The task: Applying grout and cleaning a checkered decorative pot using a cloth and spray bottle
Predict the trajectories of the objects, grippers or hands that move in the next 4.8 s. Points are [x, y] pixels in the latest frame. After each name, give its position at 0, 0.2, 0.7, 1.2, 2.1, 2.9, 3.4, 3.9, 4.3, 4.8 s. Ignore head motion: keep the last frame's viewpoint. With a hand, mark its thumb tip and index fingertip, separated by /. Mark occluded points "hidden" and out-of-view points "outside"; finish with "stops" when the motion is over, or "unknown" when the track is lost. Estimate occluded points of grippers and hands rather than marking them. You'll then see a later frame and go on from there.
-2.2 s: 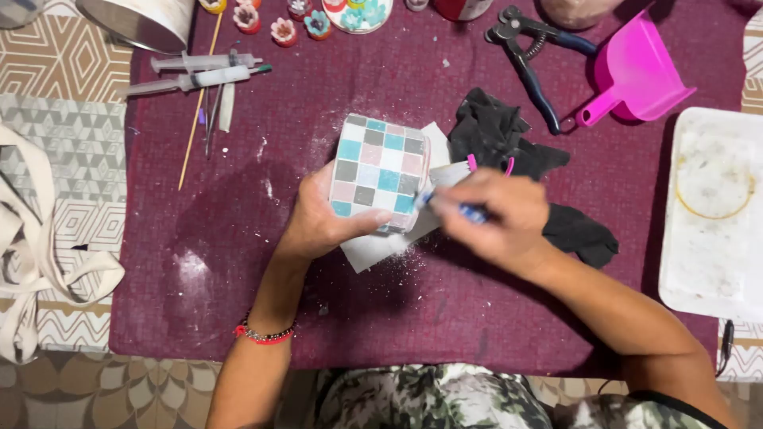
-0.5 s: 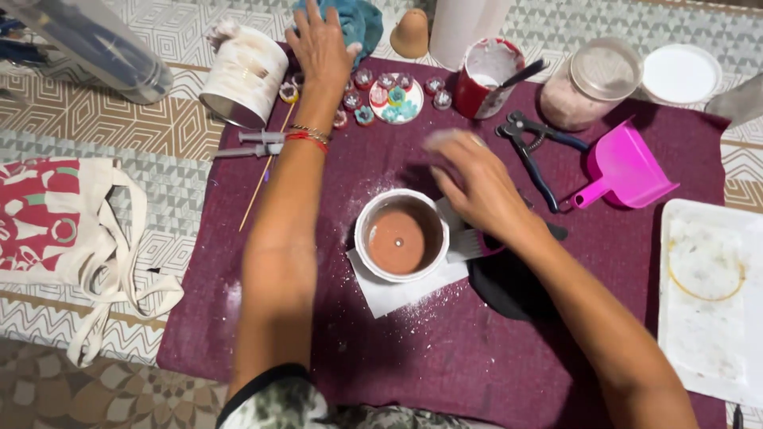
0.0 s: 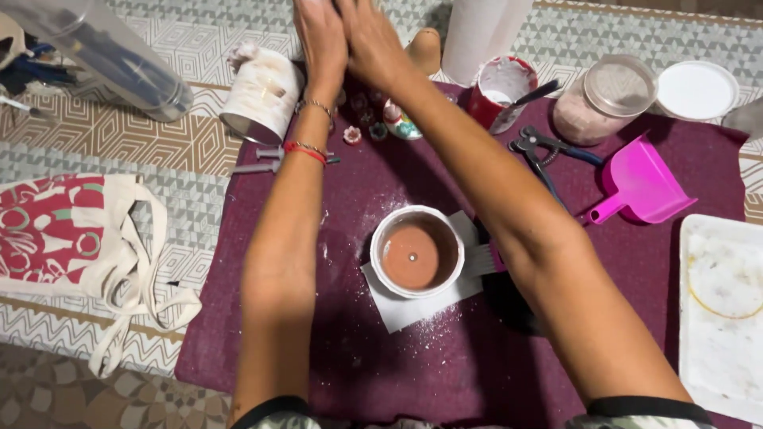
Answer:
checkered mosaic pot: [417, 253] [417, 253] [417, 253] [417, 253] [417, 253] [417, 253] [417, 253] [417, 253] [374, 219] [382, 219]
teal cloth: [358, 43] [353, 41] [601, 318] [541, 343] [544, 364] [545, 362] [584, 318] [562, 306] stops
clear spray bottle: [745, 117] [745, 117] [745, 117] hidden hidden hidden hidden hidden [508, 322] [470, 298]
left hand: [333, 4]/outside outside [609, 309]/[583, 267] [532, 363]/[535, 289] [467, 347]/[463, 351] [530, 292]/[529, 312] [612, 297]/[610, 254] [453, 329]/[437, 306] [356, 221]/[358, 204] [347, 226]/[359, 207]

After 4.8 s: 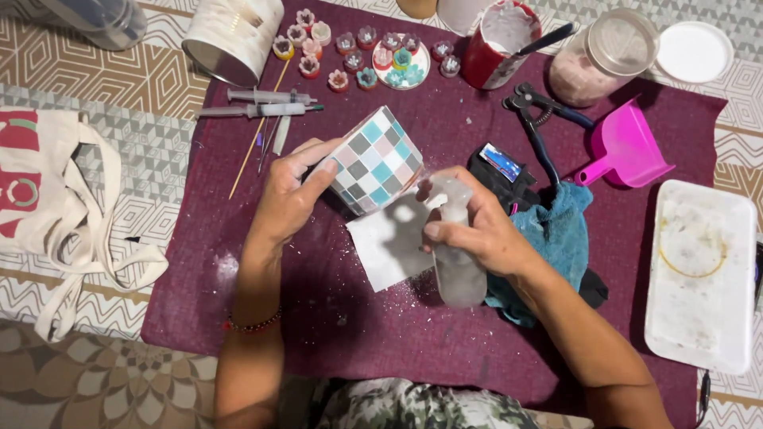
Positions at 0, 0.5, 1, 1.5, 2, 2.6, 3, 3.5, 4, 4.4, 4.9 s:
checkered mosaic pot: [372, 161] [380, 163] [397, 153] [402, 178] [401, 178] [402, 177] [401, 178] [400, 177] [400, 177] [399, 178] [418, 179]
clear spray bottle: [455, 248] [449, 255] [456, 278] [458, 273] [449, 284] [459, 290] [474, 279] [466, 277] [450, 291] [494, 283] [494, 291]
left hand: [337, 164]/[350, 145] [340, 169]/[356, 153] [375, 154]/[382, 151] [363, 162]/[373, 153] [367, 213]/[379, 195] [356, 193]/[366, 176] [350, 170]/[359, 161] [336, 170]/[344, 157] [331, 194]/[337, 174] [349, 143]/[373, 143] [409, 200]/[407, 174]
right hand: [421, 233]/[418, 198] [413, 247]/[420, 222] [418, 272]/[425, 247] [423, 259]/[436, 241] [415, 276]/[429, 256] [431, 277]/[449, 268] [445, 262]/[464, 255] [433, 263]/[446, 250] [415, 284]/[428, 270] [456, 270]/[463, 244] [454, 278]/[460, 254]

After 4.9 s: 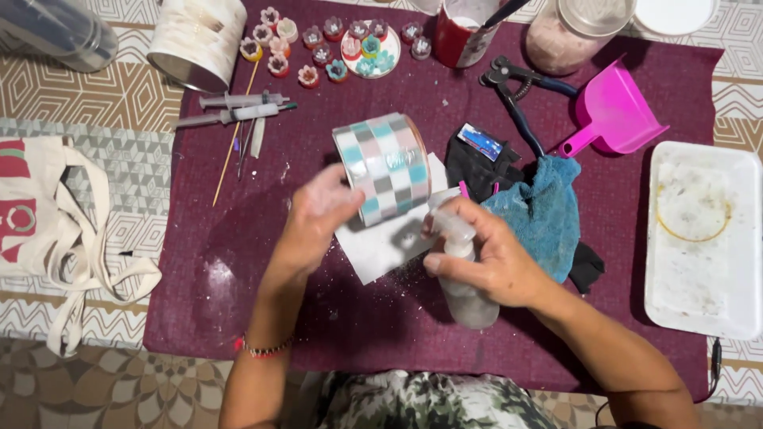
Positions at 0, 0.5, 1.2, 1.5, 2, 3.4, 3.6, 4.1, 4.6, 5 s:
checkered mosaic pot: [381, 168] [393, 199] [381, 205] [381, 216] [387, 199] [372, 204] stops
teal cloth: [540, 219] [540, 219] [540, 219] [540, 219] [540, 219] [540, 219] [540, 219] [540, 219] [519, 240] [541, 238]
clear spray bottle: [465, 274] [463, 291] [456, 293] [466, 288] [467, 296] [437, 299] [449, 285] [557, 232] [502, 86] [516, 82]
left hand: [370, 189]/[373, 164] [369, 248]/[375, 229] [349, 246]/[355, 234] [340, 216]/[354, 197] [354, 206]/[372, 177] [278, 249]/[368, 206] [282, 252]/[364, 213] [294, 235]/[324, 208] [498, 276]/[522, 259] [503, 242]/[506, 247]
right hand: [424, 264]/[430, 239] [420, 277]/[428, 261] [413, 278]/[422, 262] [426, 271]/[428, 244] [424, 292]/[428, 267] [394, 292]/[405, 273] [414, 275]/[429, 261] [537, 212]/[552, 175] [487, 71]/[521, 45] [499, 93]/[571, 27]

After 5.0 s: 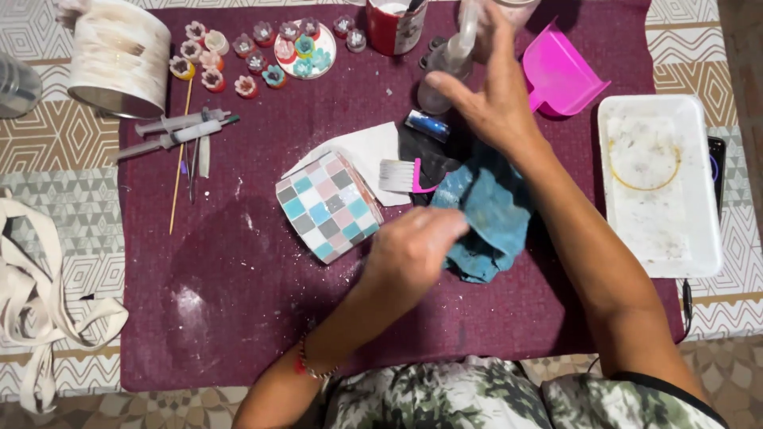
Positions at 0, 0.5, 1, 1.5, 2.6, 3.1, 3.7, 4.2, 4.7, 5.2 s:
checkered mosaic pot: [329, 206] [329, 206] [329, 206] [324, 206] [337, 210] [341, 208] [339, 214] [338, 216] [339, 217] [340, 224]
teal cloth: [483, 217] [471, 221] [406, 237] [399, 227] [393, 232] [390, 235] [409, 223] [425, 217] [421, 215] [411, 205]
left hand: [454, 226]/[458, 231] [463, 242]/[449, 236] [324, 261]/[284, 225] [338, 254]/[327, 221] [338, 277]/[334, 243] [337, 285]/[336, 246] [341, 266]/[337, 250] [347, 267]/[338, 252] [351, 268]/[340, 260] [354, 272]/[344, 267]
right hand: [428, 79]/[482, 4] [454, 282]/[458, 274] [408, 221]/[420, 160] [338, 258]/[343, 255] [319, 260]/[322, 258] [323, 273]/[323, 272] [358, 267]/[362, 269] [373, 251]/[373, 246] [377, 265]/[384, 260] [372, 234]/[371, 230]

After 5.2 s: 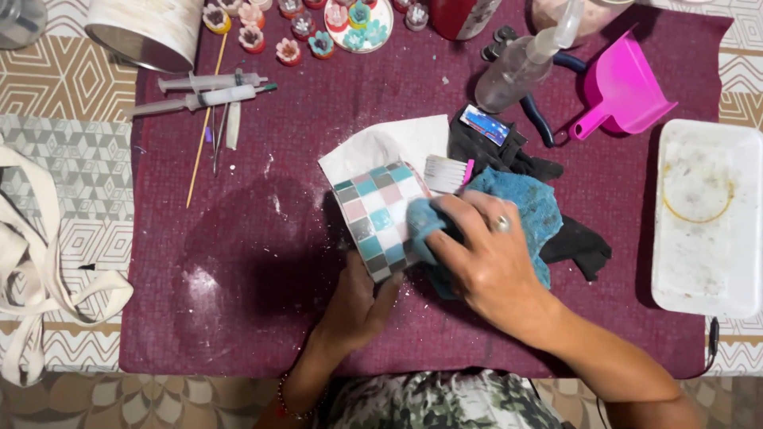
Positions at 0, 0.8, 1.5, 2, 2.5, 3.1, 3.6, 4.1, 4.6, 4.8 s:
checkered mosaic pot: [385, 219] [387, 218] [392, 220] [389, 219] [385, 213] [388, 220] [393, 221] [383, 209] [390, 202] [394, 203]
teal cloth: [501, 220] [510, 220] [496, 238] [497, 238] [507, 225] [507, 228] [505, 242] [487, 235] [504, 226] [505, 230]
left hand: [397, 275]/[384, 266] [394, 276]/[381, 267] [388, 283]/[382, 276] [389, 278]/[377, 271] [396, 269]/[381, 253] [397, 275]/[380, 257] [397, 273]/[380, 208] [336, 223]/[361, 192] [378, 230]/[373, 180] [375, 230]/[365, 185]
right hand: [436, 241]/[431, 235] [430, 225]/[422, 220] [395, 270]/[394, 272] [403, 274]/[401, 277] [449, 235]/[440, 235] [442, 202]/[423, 192] [547, 260]/[543, 236] [519, 226]/[518, 204] [452, 227]/[438, 221] [418, 244]/[428, 256]

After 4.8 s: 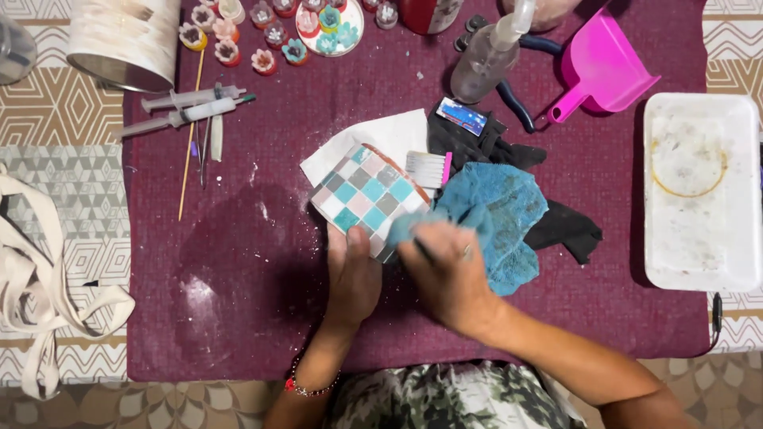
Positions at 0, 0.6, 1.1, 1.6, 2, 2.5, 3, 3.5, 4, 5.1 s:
checkered mosaic pot: [370, 203] [375, 204] [367, 206] [317, 207] [362, 202] stops
small blue and white scraper blade: [461, 116] [461, 116] [461, 116] [461, 116] [453, 114] [458, 174] [445, 193] [443, 196] [434, 204] [437, 203]
teal cloth: [486, 220] [487, 222] [476, 238] [456, 258] stops
left hand: [350, 231]/[342, 187] [359, 233]/[359, 187] [336, 230]/[343, 188] [285, 236]/[289, 183] [385, 232]/[349, 183] [408, 235]/[363, 196] [414, 231]/[365, 195] stops
right hand: [397, 241]/[407, 252] [428, 235]/[413, 240] [429, 326]/[419, 302] [437, 173]/[443, 176] [458, 127]/[463, 116] [454, 173]/[462, 168] [428, 192]/[458, 191] [425, 196]/[456, 195] [415, 202]/[437, 205] [418, 201]/[435, 207]

